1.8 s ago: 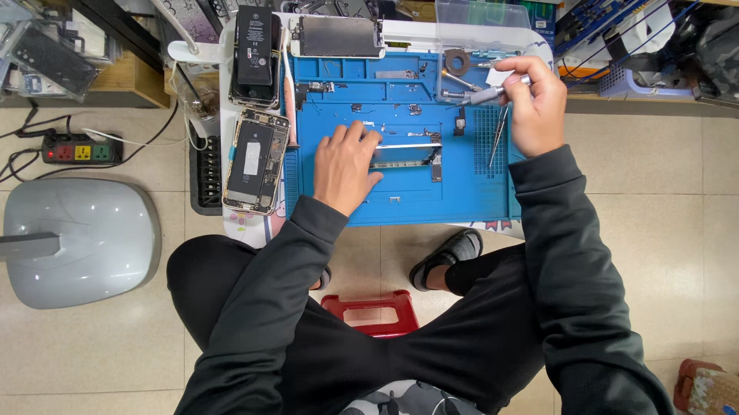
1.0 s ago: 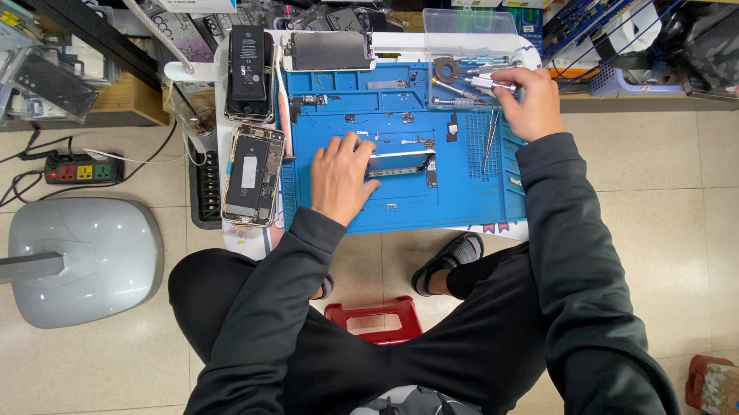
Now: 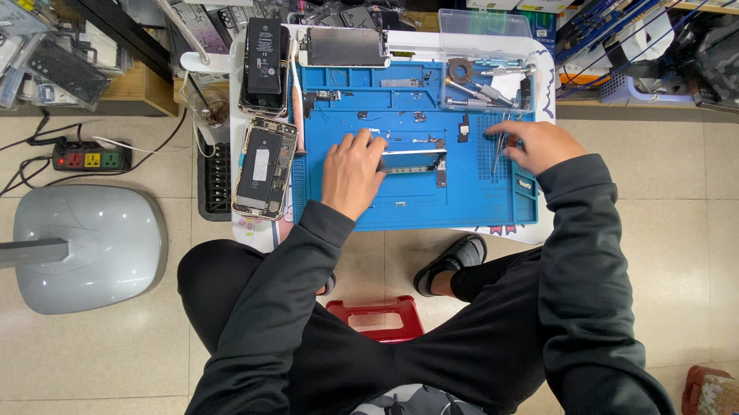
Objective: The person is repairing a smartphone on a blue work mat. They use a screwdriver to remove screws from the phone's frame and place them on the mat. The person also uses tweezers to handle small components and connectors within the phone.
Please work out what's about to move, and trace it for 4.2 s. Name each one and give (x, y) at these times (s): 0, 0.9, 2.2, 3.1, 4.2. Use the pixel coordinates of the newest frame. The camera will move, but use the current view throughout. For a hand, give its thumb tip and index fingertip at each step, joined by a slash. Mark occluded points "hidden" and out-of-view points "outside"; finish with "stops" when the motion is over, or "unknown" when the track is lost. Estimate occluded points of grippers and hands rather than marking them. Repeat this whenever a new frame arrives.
metal tweezers: (500, 144) (478, 153) (414, 180) (413, 180) (465, 120)
right hand: (509, 150)/(493, 131) (458, 155)/(451, 159) (402, 183)/(396, 177) (402, 183)/(395, 178) (435, 122)/(437, 115)

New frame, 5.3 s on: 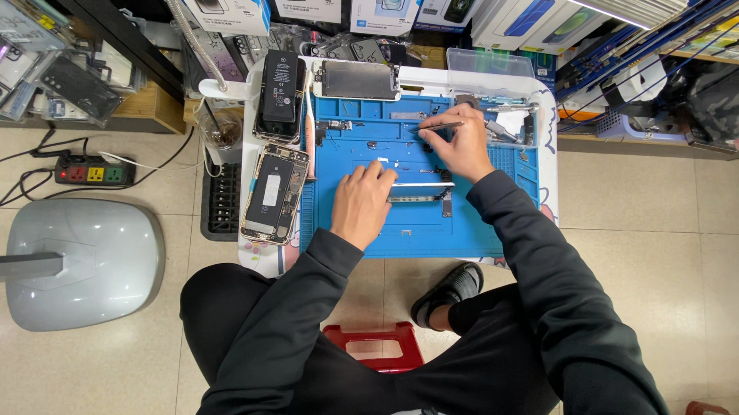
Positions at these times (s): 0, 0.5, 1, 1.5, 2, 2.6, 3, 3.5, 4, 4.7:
metal tweezers: (439, 127) (452, 122) (452, 129) (450, 126) (494, 127) (535, 158) (513, 154) (436, 211) (424, 204) (423, 205)
right hand: (425, 129)/(423, 124) (440, 127)/(440, 120) (443, 134)/(442, 128) (441, 131)/(441, 126) (469, 128)/(469, 121) (539, 148)/(531, 137) (511, 163)/(515, 139) (434, 212)/(430, 206) (422, 204)/(421, 202) (421, 207)/(420, 205)

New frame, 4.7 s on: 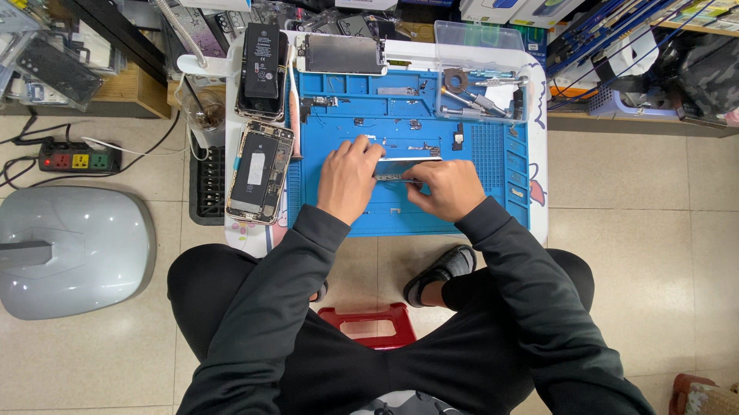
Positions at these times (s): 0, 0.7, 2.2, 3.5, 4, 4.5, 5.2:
metal tweezers: (410, 180) (411, 180) (440, 101) (440, 96) (503, 139) (499, 147) (502, 147)
right hand: (407, 182)/(407, 180) (407, 182)/(408, 181) (449, 101)/(446, 98) (444, 101)/(444, 96) (503, 139)/(507, 137) (501, 142)/(508, 141) (430, 162)/(423, 157)

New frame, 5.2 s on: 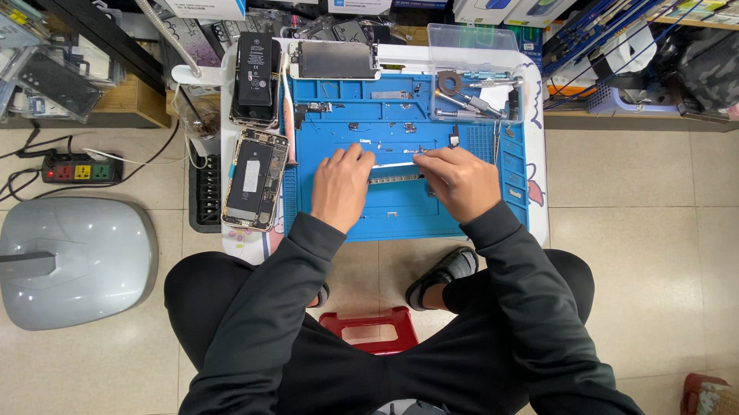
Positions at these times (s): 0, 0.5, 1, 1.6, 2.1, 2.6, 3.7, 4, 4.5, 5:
silver smartphone back housing: (387, 173) (393, 161) (384, 149) (387, 164) stops
gray precision screwdriver: (480, 105) (480, 105) (480, 105) (480, 105) (480, 105) (480, 105) (480, 105) (476, 103) (482, 100) (443, 138)
left hand: (361, 178)/(365, 169) (379, 159)/(349, 117) (383, 159)/(348, 127) (379, 154)/(386, 145) (350, 165)/(356, 161) (337, 178)/(339, 162) (341, 181)/(347, 152) (340, 181)/(343, 158) (340, 178)/(343, 156) (340, 178)/(344, 151)
right hand: (424, 166)/(416, 161) (441, 153)/(430, 150) (425, 165)/(419, 156) (428, 155)/(424, 144) (427, 163)/(425, 160) (423, 167)/(424, 163) (489, 108)/(493, 105) (482, 107)/(487, 101) (496, 97)/(495, 94) (464, 122)/(459, 120)

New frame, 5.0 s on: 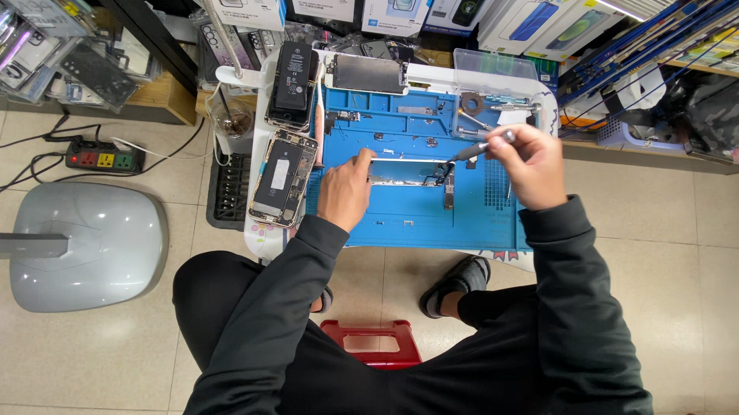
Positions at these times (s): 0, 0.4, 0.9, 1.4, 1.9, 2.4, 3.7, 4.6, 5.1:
silver smartphone back housing: (408, 172) (393, 173) (385, 175) (381, 176) (380, 177) (378, 178) (443, 173) stops
gray precision screwdriver: (477, 149) (406, 165) (381, 165) (378, 166) (379, 166) (374, 166) stops
left hand: (364, 183)/(372, 158) (366, 185)/(369, 162) (365, 180)/(369, 161) (366, 182)/(367, 161) (367, 182)/(367, 162) (368, 180)/(367, 163) (369, 175)/(366, 176) stops
right hand: (491, 137)/(486, 136) (406, 158)/(410, 161) (383, 163)/(387, 165) (382, 163)/(386, 164) (382, 163)/(386, 163) (378, 161)/(377, 161) (370, 162)/(369, 154) stops

